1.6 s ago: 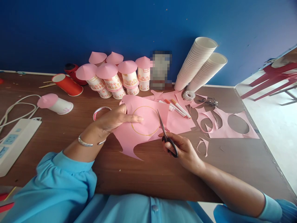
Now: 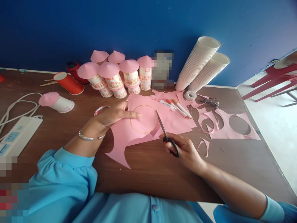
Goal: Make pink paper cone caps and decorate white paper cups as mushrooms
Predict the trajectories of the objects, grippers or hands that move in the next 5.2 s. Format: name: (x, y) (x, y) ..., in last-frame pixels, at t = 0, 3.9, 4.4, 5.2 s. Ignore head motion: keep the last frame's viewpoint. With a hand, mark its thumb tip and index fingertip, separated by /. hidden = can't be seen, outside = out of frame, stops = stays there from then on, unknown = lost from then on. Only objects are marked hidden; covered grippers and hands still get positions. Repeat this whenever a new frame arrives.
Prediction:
black-handled scissors: (166, 134) (168, 131) (170, 130) (170, 131)
pink paper with traced circle: (144, 120) hidden (157, 116) (158, 117)
right hand: (163, 142)/(163, 145) (169, 137)/(157, 133) (170, 136)/(160, 135) (170, 136)/(163, 136)

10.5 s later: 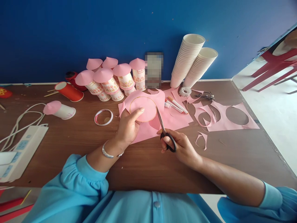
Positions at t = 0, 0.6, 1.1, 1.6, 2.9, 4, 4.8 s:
pink paper with traced circle: (143, 110) (147, 114) (149, 116) (148, 116) (146, 114) (143, 112) (146, 116)
left hand: (145, 107)/(145, 107) (150, 111)/(151, 113) (153, 113)/(152, 116) (151, 112)/(154, 115) (149, 111)/(148, 110) (147, 109)/(146, 106) (149, 113)/(152, 106)

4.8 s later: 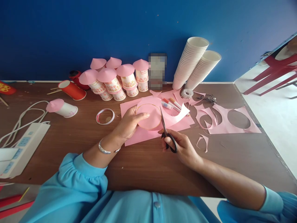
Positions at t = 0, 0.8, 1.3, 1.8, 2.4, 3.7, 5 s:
pink paper with traced circle: (148, 116) (149, 117) (149, 118) (149, 117) (149, 117) (146, 116) (143, 114)
left hand: (152, 114)/(154, 107) (153, 113)/(155, 105) (153, 114)/(156, 104) (152, 114)/(155, 105) (152, 114)/(155, 105) (149, 113)/(152, 106) (147, 109)/(149, 106)

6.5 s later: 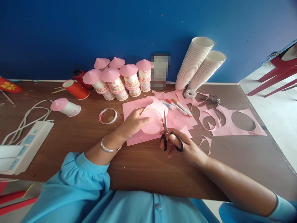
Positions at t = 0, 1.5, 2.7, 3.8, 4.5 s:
left hand: (157, 118)/(159, 113) (156, 121)/(160, 113) (157, 123)/(162, 117) stops

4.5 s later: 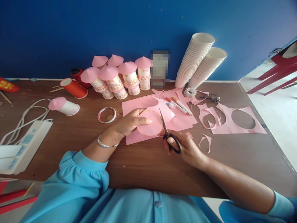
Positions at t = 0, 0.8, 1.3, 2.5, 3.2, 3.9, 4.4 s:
pink paper with traced circle: (150, 123) (149, 123) (148, 122) (145, 120) (143, 119) stops
left hand: (155, 123)/(160, 116) (153, 122)/(158, 117) (152, 121)/(158, 114) (151, 118)/(156, 116) (148, 117)/(154, 116) (146, 117)/(152, 113) (147, 118)/(151, 114)
right hand: (167, 136)/(162, 141) (165, 137)/(169, 148) (165, 137)/(167, 146) (165, 138)/(163, 143) stops

